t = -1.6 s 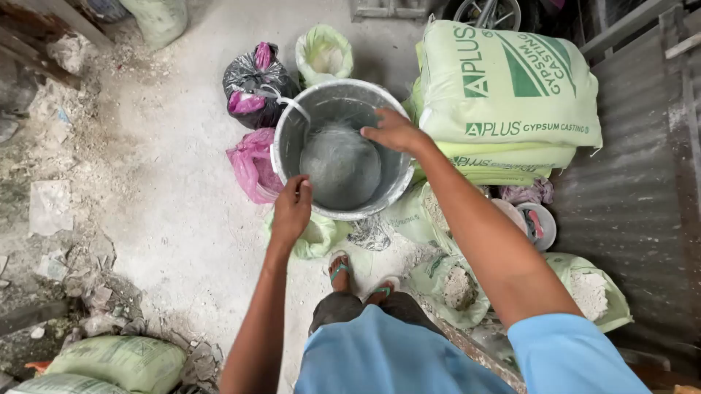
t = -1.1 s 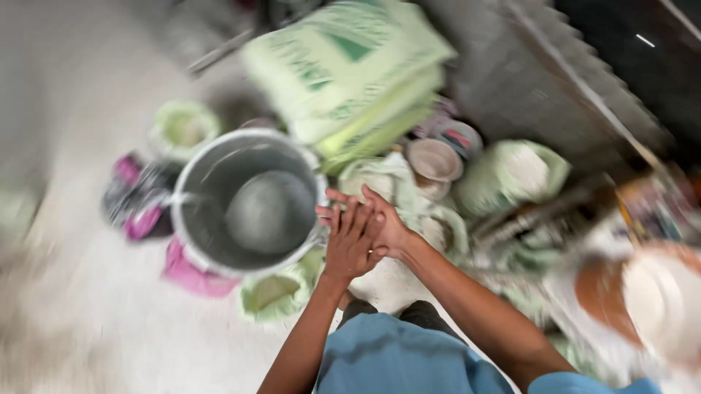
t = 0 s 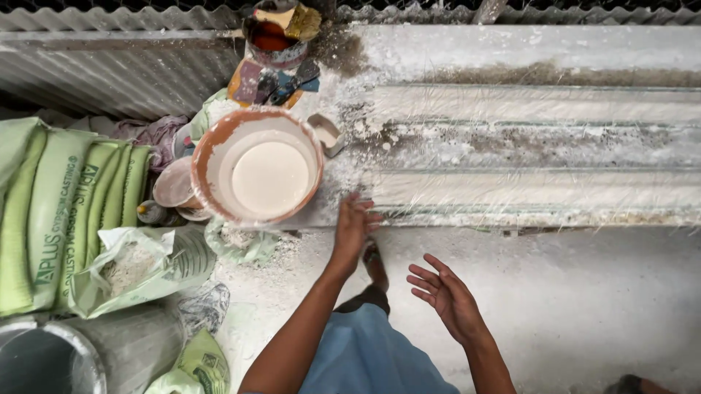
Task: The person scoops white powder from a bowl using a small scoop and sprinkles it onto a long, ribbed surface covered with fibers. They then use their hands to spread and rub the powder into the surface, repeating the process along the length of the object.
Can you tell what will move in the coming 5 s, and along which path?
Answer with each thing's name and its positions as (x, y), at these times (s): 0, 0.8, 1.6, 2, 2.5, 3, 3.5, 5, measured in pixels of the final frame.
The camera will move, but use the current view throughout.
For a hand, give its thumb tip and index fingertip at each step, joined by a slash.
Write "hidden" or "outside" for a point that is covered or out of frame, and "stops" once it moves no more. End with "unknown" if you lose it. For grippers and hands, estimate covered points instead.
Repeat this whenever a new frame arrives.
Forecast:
small white plastic scoop: (325, 134) (327, 110) (263, 161) (283, 191) (283, 159) (368, 97) (400, 93) (438, 98)
left hand: (358, 208)/(358, 194) (331, 134)/(315, 138) (277, 182)/(261, 158) (289, 197)/(273, 197) (269, 181)/(263, 169) (336, 120)/(334, 123) (374, 104)/(370, 105) (417, 112)/(410, 98)
right hand: (444, 270)/(424, 256) (469, 173)/(452, 172) (446, 166)/(430, 169) (438, 176)/(424, 177) (443, 167)/(427, 168) (528, 168)/(512, 166) (588, 190)/(575, 183) (585, 210)/(573, 202)

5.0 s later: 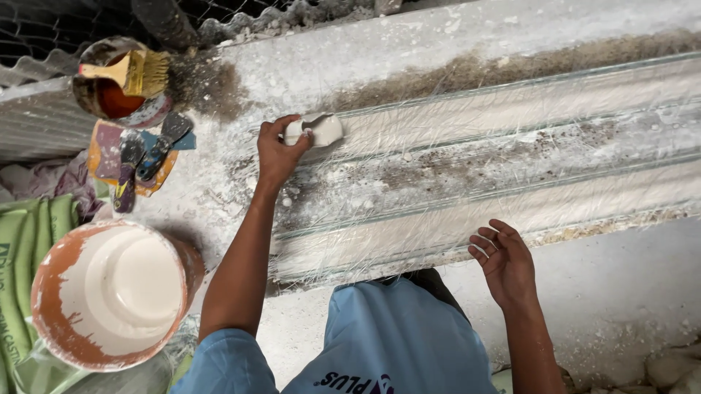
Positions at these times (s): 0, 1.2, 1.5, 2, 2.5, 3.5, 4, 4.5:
small white plastic scoop: (315, 130) (586, 54) outside outside outside outside outside outside
left hand: (308, 135)/(299, 117) (576, 59)/(575, 33) outside outside outside outside outside outside
right hand: (503, 235)/(493, 222) outside outside outside outside outside outside outside

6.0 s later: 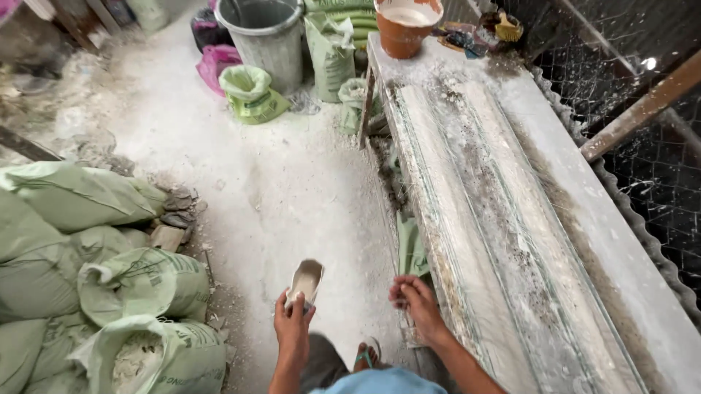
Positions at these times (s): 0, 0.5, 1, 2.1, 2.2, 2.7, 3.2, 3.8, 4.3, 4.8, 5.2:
small white plastic scoop: (306, 282) (327, 145) (343, 18) outside outside (419, 12) outside outside (434, 24) stops
left hand: (296, 292)/(288, 287) (319, 144)/(312, 146) (334, 18)/(330, 23) outside outside (408, 9)/(422, 1) outside outside (429, 11)/(430, 17) (428, 17)/(431, 21) (430, 19)/(435, 19)
right hand: (404, 282)/(395, 278) (401, 153)/(395, 151) (413, 94)/(409, 92) (448, 78)/(445, 78) (445, 75)/(443, 74) (436, 78)/(435, 77) (434, 85)/(434, 85) (431, 115)/(433, 113) (413, 125)/(417, 122) (396, 125)/(401, 124) (394, 128)/(400, 128)

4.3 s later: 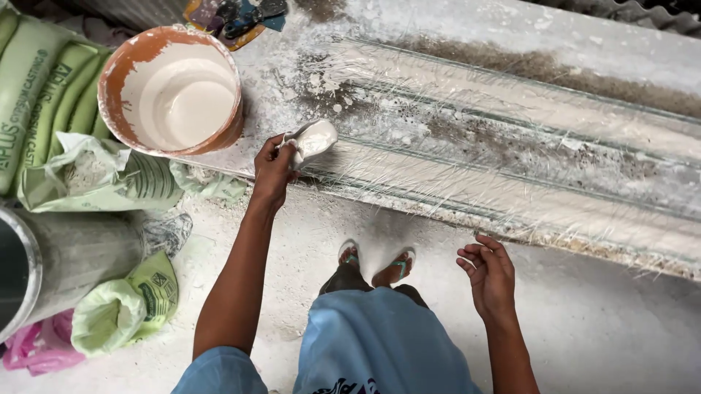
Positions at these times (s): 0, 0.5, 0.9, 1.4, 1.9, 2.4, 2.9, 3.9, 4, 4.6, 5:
small white plastic scoop: (312, 141) (308, 145) (315, 145) (371, 156) (464, 168) (591, 185) outside outside outside outside outside
left hand: (293, 143)/(293, 138) (294, 143)/(291, 134) (304, 143)/(296, 132) (362, 157)/(358, 140) (455, 168)/(455, 149) (586, 186)/(587, 167) outside outside outside outside outside
right hand: (487, 249)/(480, 239) (489, 275)/(483, 264) (488, 277)/(483, 266) (506, 290)/(501, 278) (571, 316)/(567, 304) outside outside outside outside outside outside

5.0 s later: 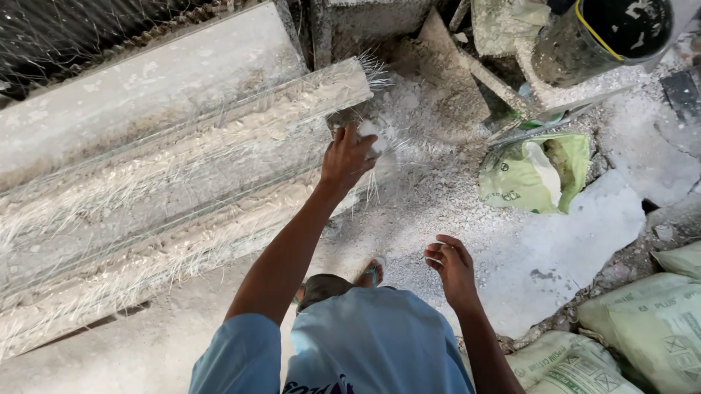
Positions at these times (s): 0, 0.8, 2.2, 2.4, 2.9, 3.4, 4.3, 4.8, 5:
small white plastic scoop: (370, 137) (253, 196) outside outside outside outside outside outside outside
left hand: (373, 164)/(374, 139) (288, 198)/(270, 178) outside outside outside outside outside outside outside
right hand: (444, 247)/(438, 238) (420, 213)/(412, 208) (29, 326)/(29, 325) outside outside outside outside outside outside

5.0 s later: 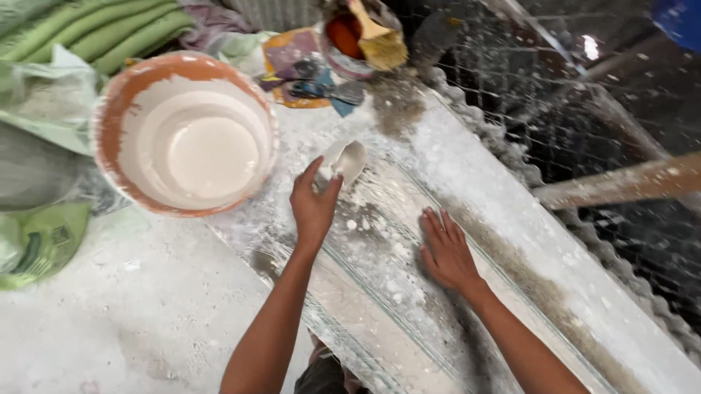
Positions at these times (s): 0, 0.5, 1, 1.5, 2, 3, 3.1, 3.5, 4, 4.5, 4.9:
small white plastic scoop: (346, 163) (297, 177) (286, 233) (286, 233) hidden hidden hidden hidden hidden hidden hidden
left hand: (341, 181)/(323, 161) (309, 184)/(302, 176) (330, 288)/(300, 266) (361, 369)/(329, 335) outside outside outside outside outside outside outside
right hand: (423, 246)/(425, 214) (395, 213)/(392, 180) (397, 209)/(395, 177) (430, 248)/(426, 214) (569, 380)/(560, 346) outside outside outside outside outside outside

